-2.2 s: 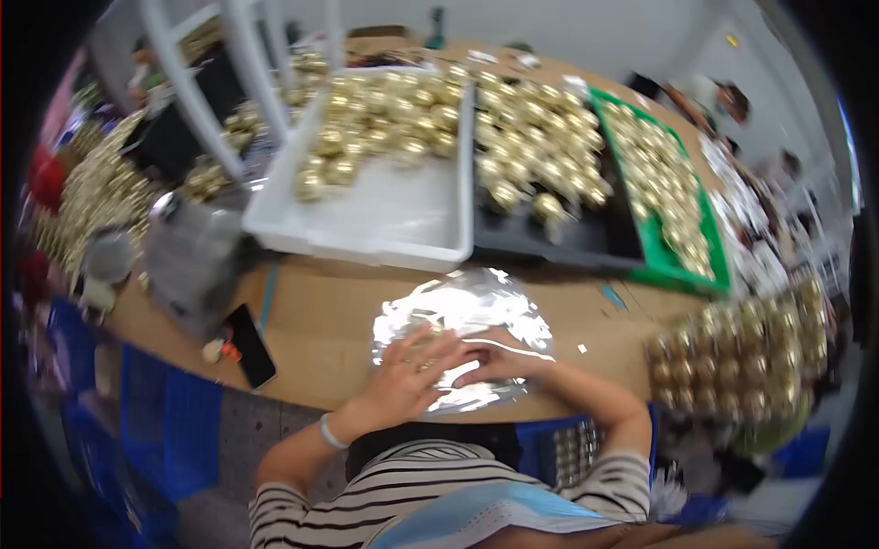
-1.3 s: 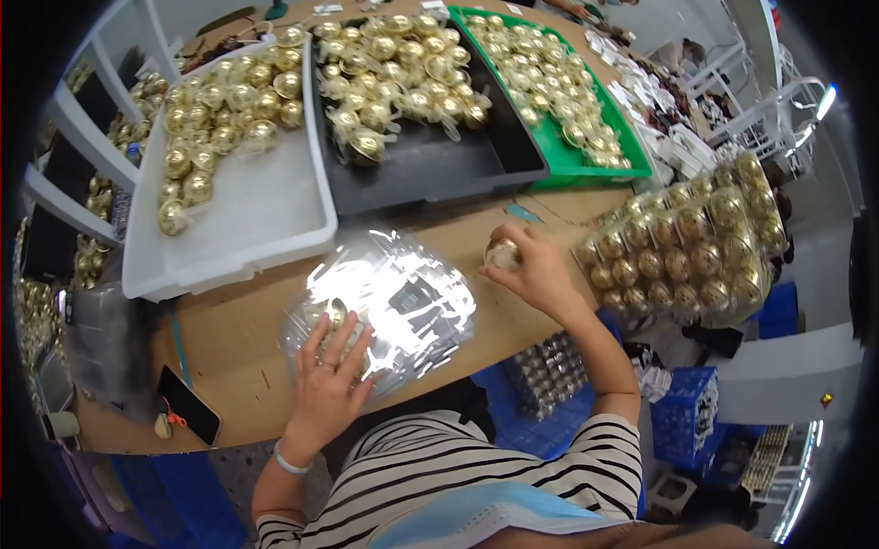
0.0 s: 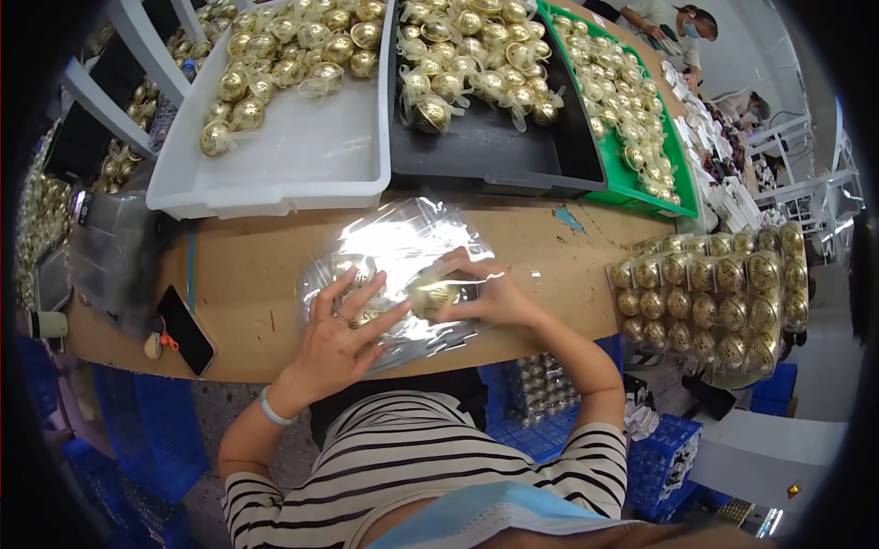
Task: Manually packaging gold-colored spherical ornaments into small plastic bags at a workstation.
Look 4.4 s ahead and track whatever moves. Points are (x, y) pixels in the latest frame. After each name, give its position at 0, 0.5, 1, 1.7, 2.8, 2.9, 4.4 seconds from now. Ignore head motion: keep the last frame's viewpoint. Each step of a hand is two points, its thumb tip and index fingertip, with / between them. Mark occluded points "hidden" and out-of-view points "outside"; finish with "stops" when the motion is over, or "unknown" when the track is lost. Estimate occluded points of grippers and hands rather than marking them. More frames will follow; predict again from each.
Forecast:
clear plastic bag: (398, 291) (395, 282) (398, 287) (411, 283) (394, 293) (397, 293) (425, 281)
gold ball ornament: (433, 298) (403, 273) (406, 272) (397, 265) (404, 267) stops
gold ball ornament: (431, 114) (431, 114) (443, 113) (423, 302) hidden hidden (408, 306)
left hand: (381, 344)/(405, 307) (379, 338)/(409, 309) (389, 340)/(415, 313) (383, 341)/(400, 285) (414, 341)/(436, 306) (418, 341)/(441, 306) (409, 337)/(436, 305)
right hand: (438, 320)/(433, 277) (501, 287)/(478, 258) (435, 139)/(456, 101) (442, 323)/(429, 281) (600, 141)/(621, 128) (616, 144)/(638, 132) (578, 123)/(597, 118)

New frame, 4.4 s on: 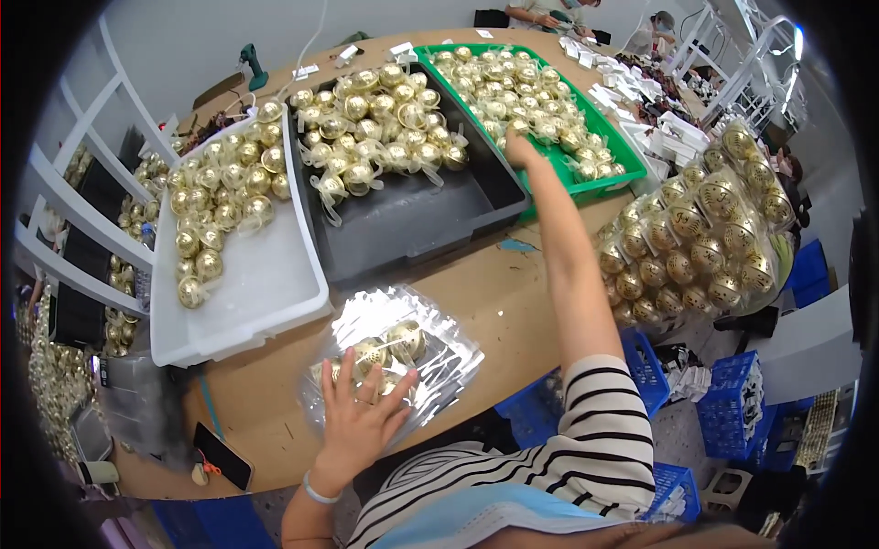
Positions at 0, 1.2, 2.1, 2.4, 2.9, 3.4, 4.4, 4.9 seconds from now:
clear plastic bag: (391, 362) (388, 379) (369, 398) (385, 401) (382, 400) (382, 391) (381, 413) (354, 431)
gold ball ornament: (515, 133) (438, 360) hidden hidden hidden hidden hidden hidden
left hand: (401, 413)/(408, 380) (395, 414)/(386, 355) (397, 433)/(340, 384) (409, 419)/(378, 401) (413, 415)/(381, 403) (404, 414)/(371, 401) (375, 414)/(340, 397) (360, 428)/(354, 430)
right hand: (483, 145)/(499, 130) (454, 370)/(426, 341) (430, 408)/(411, 383) (409, 380)/(379, 355) (394, 350)/(384, 342) (446, 346)/(411, 283) (413, 438)/(389, 382) (416, 416)/(412, 419)

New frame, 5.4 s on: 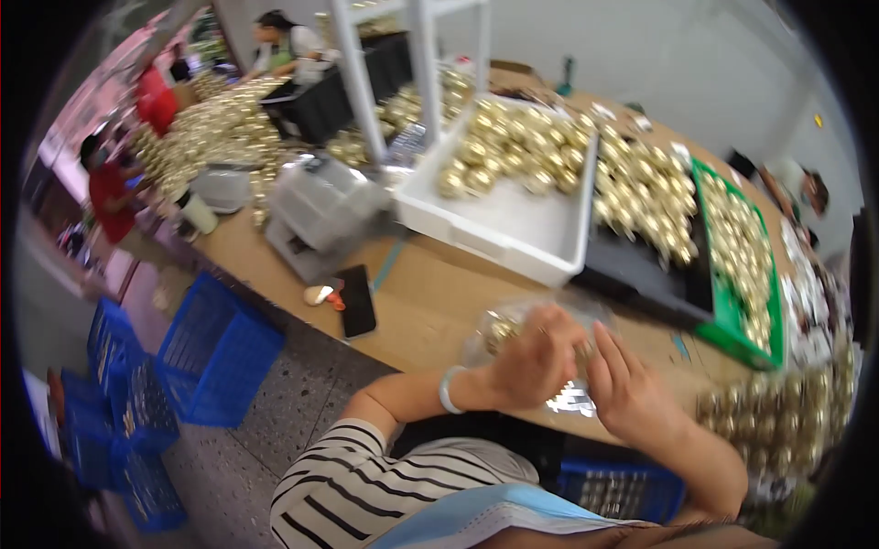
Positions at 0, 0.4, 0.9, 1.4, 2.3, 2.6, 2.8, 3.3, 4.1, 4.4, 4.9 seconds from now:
clear plastic bag: (552, 346) (563, 347) (555, 351) (564, 324) (563, 341) (578, 338) (578, 337) hidden (813, 375) stops
clear plastic bag: hidden hidden hidden hidden hidden hidden hidden (547, 357) (563, 309) (550, 346) (536, 345)
left hand: (569, 348)/(577, 335) (554, 330)/(564, 317) (567, 339)/(580, 325) (547, 330)/(543, 334) (556, 341)/(545, 338) (565, 321)/(566, 314) (577, 323)/(587, 310) (531, 343)/(543, 292) (552, 274)/(548, 276) (550, 362)/(560, 347) (532, 390)/(556, 347)
right hand: (593, 375)/(599, 357) (593, 361)/(602, 349) (595, 369)/(605, 359) (591, 342)/(595, 331) (590, 349)/(579, 313) (587, 367)/(611, 309) (576, 372)/(615, 317) unknown

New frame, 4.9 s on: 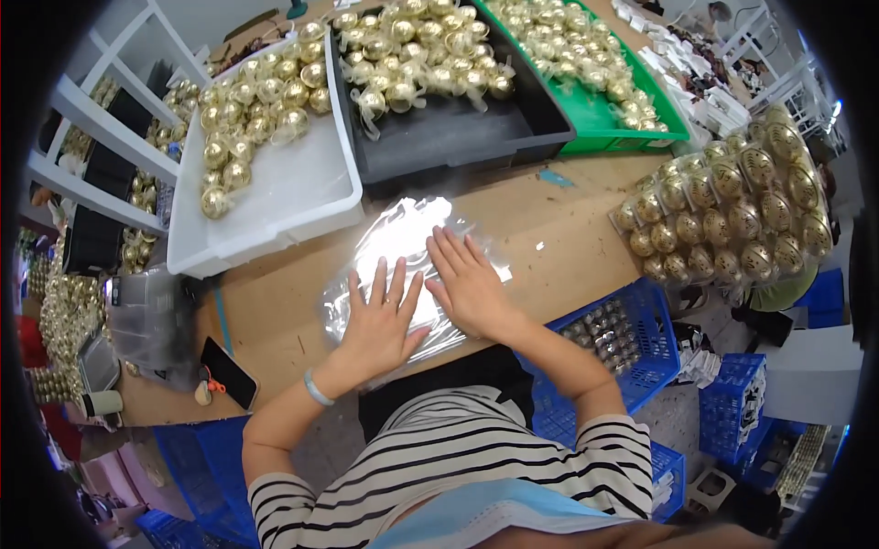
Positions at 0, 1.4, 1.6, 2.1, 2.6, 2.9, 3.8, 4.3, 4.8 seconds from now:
clear plastic bag: (409, 274) (386, 328) (322, 339) (306, 337) (345, 321) (323, 299) (391, 321) (418, 301) (422, 292)
gold ball ornament: hidden hidden hidden hidden (284, 131) (284, 131) (284, 131) (301, 114) (324, 175)
left hand: (427, 329)/(419, 275) (366, 386)/(336, 354) (293, 417)/(275, 315) (302, 387)/(299, 375) (387, 403)/(352, 430) (383, 375)/(330, 417) (404, 436)/(313, 427) (356, 338)/(320, 324) (415, 345)/(411, 301)
right hand: (434, 278)/(437, 237) (417, 394)/(388, 330) (380, 390)/(369, 328) (378, 396)/(386, 379) (394, 395)/(391, 374) (382, 361)/(384, 360) (388, 407)/(336, 373) (313, 126)/(297, 120) (337, 191)/(310, 161)

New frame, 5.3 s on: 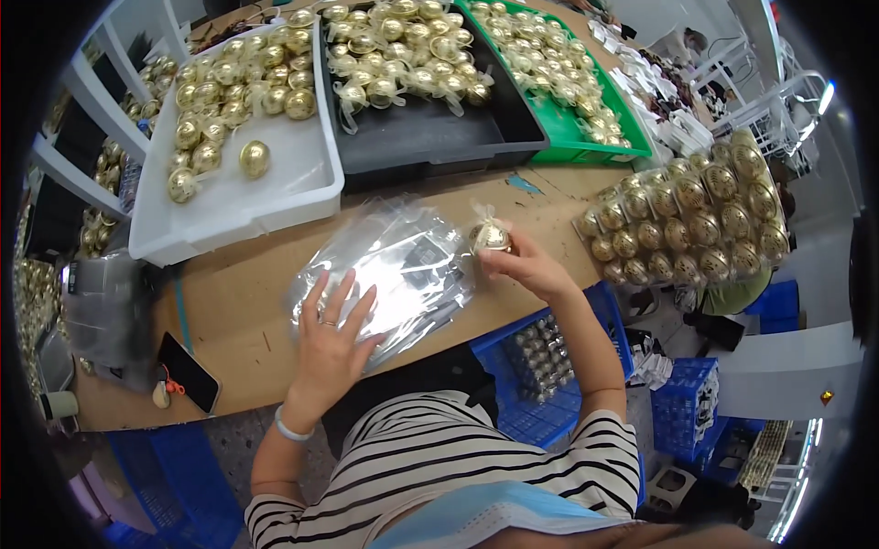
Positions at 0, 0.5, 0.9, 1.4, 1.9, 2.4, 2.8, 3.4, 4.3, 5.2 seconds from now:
gold ball ornament: (492, 240) (401, 315) (353, 286) (352, 285) (357, 286) (345, 281) (333, 284) (337, 280) stops
gold ball ornament: (299, 104) (299, 104) (299, 104) (299, 104) (278, 125) (493, 191) (450, 292) (371, 313) hidden hidden
gold ball ornament: hidden hidden hidden hidden hidden hidden hidden (451, 85) (463, 123) (386, 268)
left hand: (379, 340)/(372, 292) (379, 351)/(377, 297) (384, 346)/(381, 291) (387, 346)/(387, 291) (394, 350)/(396, 293) (380, 341)/(380, 290) (376, 339)/(356, 277) (382, 345)/(382, 292) (384, 345)/(390, 292) (381, 334)/(403, 287)
right hand: (479, 252)/(478, 222) (414, 326)/(387, 292) (379, 295)/(361, 265) (463, 170)/(443, 163) (288, 143)/(271, 110) (471, 211)/(507, 151) (461, 314)/(440, 264) (388, 332)/(375, 305) (460, 141)/(464, 112) (409, 292)/(392, 245)

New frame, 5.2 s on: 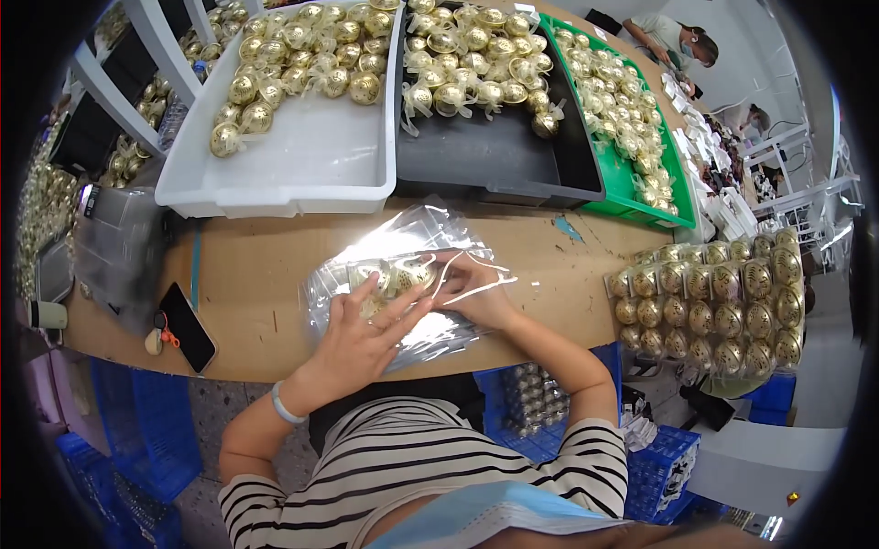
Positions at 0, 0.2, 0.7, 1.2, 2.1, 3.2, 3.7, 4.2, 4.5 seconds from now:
gold ball ornament: (489, 95) (489, 95) (485, 104) (564, 231) (401, 312) (413, 304) (412, 302) (415, 305) (416, 309)
gold ball ornament: hidden hidden hidden hidden hidden (533, 235) (540, 285) (443, 267) (448, 269)
gold ball ornament: hidden hidden hidden hidden hidden (561, 238) (572, 255) stops
left hand: (391, 342)/(425, 304) (392, 344)/(423, 304) (394, 351)/(425, 306) (391, 345)/(423, 295) (391, 345)/(426, 316) (411, 345)/(432, 312) (408, 337)/(433, 309) (409, 339)/(448, 310) (409, 339)/(448, 309)
right hand: (429, 308)/(422, 256) (499, 294)/(473, 261) (488, 120)/(475, 102) (537, 243)/(575, 207) (649, 180)/(641, 172) (523, 250)/(534, 215) (523, 303)/(539, 260) (455, 293)/(460, 249) (533, 255)/(567, 238)

